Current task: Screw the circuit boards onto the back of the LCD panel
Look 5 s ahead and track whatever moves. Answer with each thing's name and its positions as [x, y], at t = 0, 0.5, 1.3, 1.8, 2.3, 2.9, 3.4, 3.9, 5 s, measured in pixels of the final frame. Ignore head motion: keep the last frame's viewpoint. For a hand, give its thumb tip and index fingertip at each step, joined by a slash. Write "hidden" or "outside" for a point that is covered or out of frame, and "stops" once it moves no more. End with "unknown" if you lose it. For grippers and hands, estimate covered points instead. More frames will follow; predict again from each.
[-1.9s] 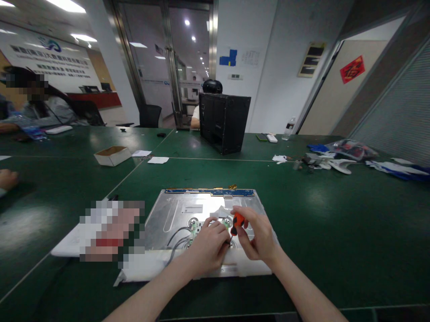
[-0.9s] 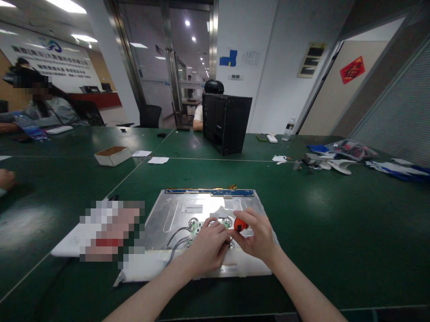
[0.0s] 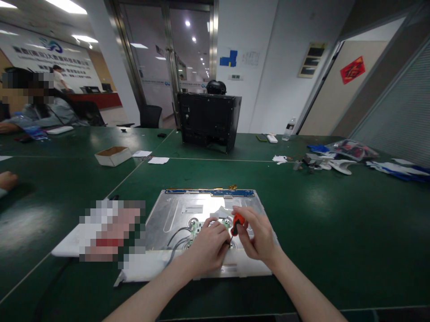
right hand: [241, 228]/[234, 211] [239, 230]/[233, 212] [241, 229]/[232, 209] [233, 229]/[232, 212] [232, 227]/[232, 213] [232, 227]/[235, 214] [231, 228]/[231, 210] [233, 230]/[235, 215] [234, 226]/[234, 209]

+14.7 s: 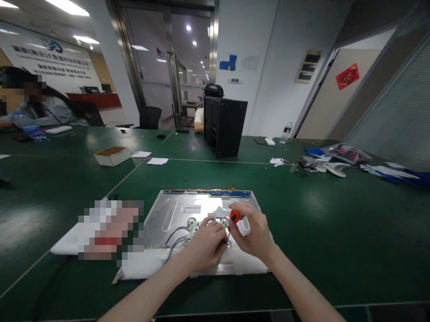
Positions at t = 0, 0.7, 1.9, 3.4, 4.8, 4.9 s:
right hand: [233, 224]/[231, 210] [233, 223]/[232, 221] [228, 225]/[232, 220] [231, 225]/[230, 220] stops

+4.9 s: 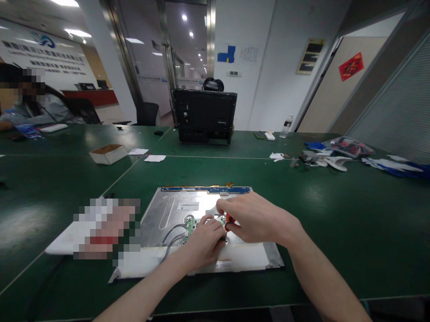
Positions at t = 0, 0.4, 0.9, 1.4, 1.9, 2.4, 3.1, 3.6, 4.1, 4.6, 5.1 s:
orange-handled screwdriver: [229, 220] [229, 219] [230, 218] [238, 212] [265, 193] [253, 243] [281, 230] [289, 225] [304, 218] [327, 240] [321, 234]
LCD panel with circuit boards: [204, 226] [204, 226] [204, 226] [204, 226] [204, 226] [201, 230] [236, 229] [265, 226] [280, 222] [288, 220] [287, 220]
left hand: [222, 242]/[227, 241] [223, 241]/[226, 241] [222, 241]/[227, 242] [222, 243]/[225, 243] [189, 220]/[191, 211] [166, 242]/[165, 222] [198, 248]/[204, 226] [229, 249]/[232, 226] [247, 243]/[248, 221] [258, 239]/[255, 219] [257, 238]/[255, 218]
right hand: [230, 224]/[224, 217] [231, 222]/[226, 218] [230, 221]/[226, 215] [235, 218]/[232, 207] [257, 192]/[260, 192] [245, 238]/[245, 226] [273, 226]/[275, 226] [281, 220]/[280, 219] [300, 217]/[298, 211] [316, 238]/[312, 235] [316, 234]/[311, 231]

